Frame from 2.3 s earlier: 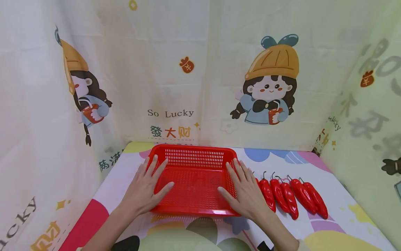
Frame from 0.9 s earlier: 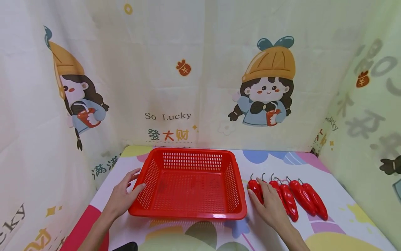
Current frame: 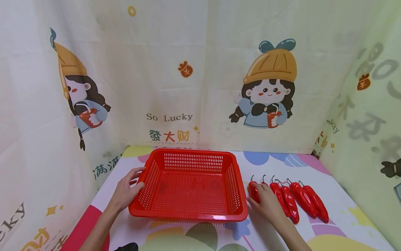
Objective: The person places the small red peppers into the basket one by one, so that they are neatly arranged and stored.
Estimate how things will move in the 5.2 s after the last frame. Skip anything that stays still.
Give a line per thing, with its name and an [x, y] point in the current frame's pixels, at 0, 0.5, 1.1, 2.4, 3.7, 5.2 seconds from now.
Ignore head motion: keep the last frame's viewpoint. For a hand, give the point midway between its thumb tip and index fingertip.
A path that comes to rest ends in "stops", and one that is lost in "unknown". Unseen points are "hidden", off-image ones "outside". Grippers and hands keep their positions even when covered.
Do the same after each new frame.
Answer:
small red pepper: [254, 192] [254, 192] [251, 193] [252, 179] [209, 171] [181, 179]
right hand: [250, 195] [251, 198] [247, 196] [250, 179] [205, 171] [177, 173]

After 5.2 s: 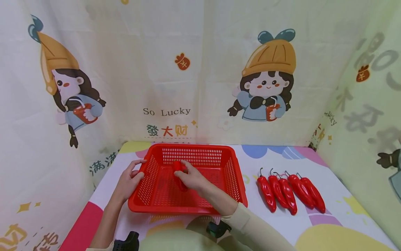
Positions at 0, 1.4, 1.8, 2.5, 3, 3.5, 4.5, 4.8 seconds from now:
small red pepper: [180, 175] [163, 184] stops
right hand: [176, 169] [177, 176] [188, 174] [205, 173] [216, 176] [233, 174] [258, 175] [264, 179]

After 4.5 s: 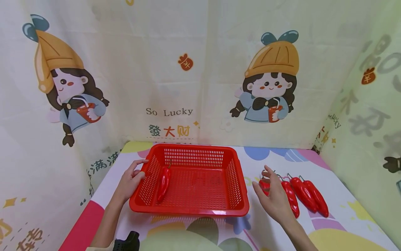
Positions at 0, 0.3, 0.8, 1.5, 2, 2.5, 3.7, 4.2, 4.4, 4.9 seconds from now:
small red pepper: [266, 188] [266, 188] [266, 188] [266, 189] [264, 191] [261, 193] [261, 186] [258, 181] [256, 180] [249, 177]
right hand: [260, 177] [266, 181] [268, 185] [266, 190] [262, 194] [257, 196] [258, 188] [255, 183] [253, 182] [247, 177]

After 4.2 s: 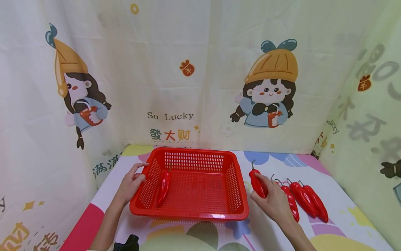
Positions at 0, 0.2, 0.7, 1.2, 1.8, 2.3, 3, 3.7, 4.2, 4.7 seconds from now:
small red pepper: [258, 184] [256, 183] [249, 180] [239, 178] [224, 181] [215, 181] [206, 180] [198, 182] [185, 200] [186, 203]
right hand: [255, 186] [253, 185] [247, 180] [235, 180] [219, 182] [210, 182] [201, 181] [195, 184] [193, 185] [192, 189]

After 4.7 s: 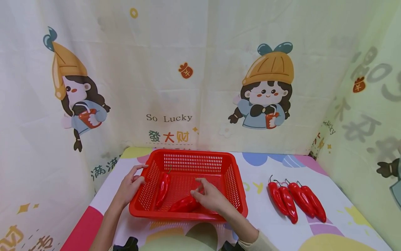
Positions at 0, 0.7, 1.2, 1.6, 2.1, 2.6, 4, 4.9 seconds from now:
small red pepper: [185, 204] [179, 195] stops
small red pepper: [277, 198] [277, 198] [277, 198] [277, 198] [277, 198] [277, 198] [277, 198] [272, 187]
right hand: [191, 190] [186, 198] [189, 194] [201, 188] [217, 184] [233, 181] [261, 186] [272, 189]

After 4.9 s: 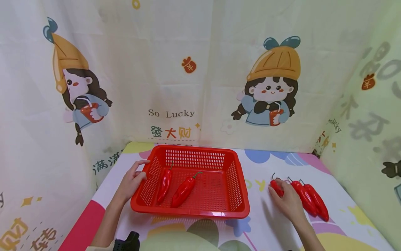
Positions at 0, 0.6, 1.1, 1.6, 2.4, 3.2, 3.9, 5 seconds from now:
small red pepper: [277, 189] [275, 189] [271, 192] [271, 192] [270, 190] [264, 185] [258, 181] [238, 178]
right hand: [274, 188] [276, 191] [273, 194] [271, 194] [268, 190] [263, 183] [257, 176] [236, 173]

